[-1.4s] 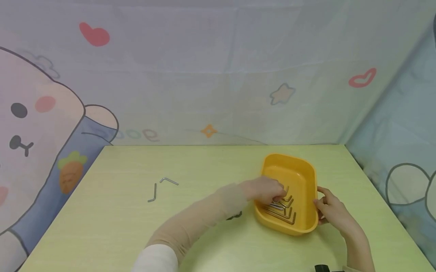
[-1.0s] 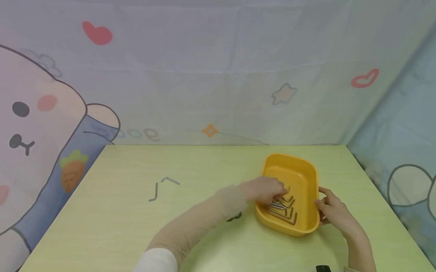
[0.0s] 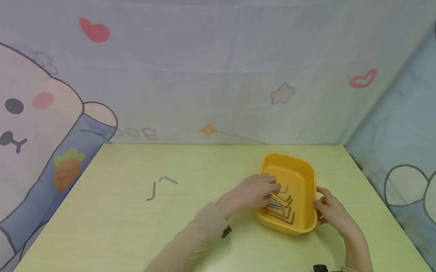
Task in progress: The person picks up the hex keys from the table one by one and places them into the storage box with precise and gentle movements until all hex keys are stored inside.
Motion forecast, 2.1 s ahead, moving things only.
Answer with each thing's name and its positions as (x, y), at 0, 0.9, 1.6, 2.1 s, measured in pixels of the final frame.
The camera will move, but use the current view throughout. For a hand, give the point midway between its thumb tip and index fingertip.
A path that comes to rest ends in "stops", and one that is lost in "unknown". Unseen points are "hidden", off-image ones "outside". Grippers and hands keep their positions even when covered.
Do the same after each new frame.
left hand: (267, 191) (242, 191) (211, 181) unknown

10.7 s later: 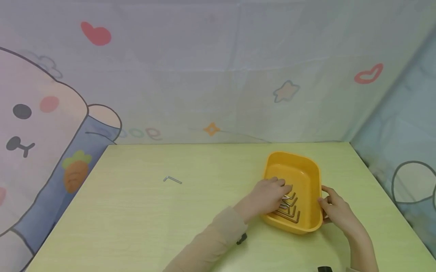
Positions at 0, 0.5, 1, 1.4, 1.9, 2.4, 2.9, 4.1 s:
left hand: (280, 188) (269, 187) (257, 185) (244, 181) (226, 180) (207, 178) (191, 180) (178, 175)

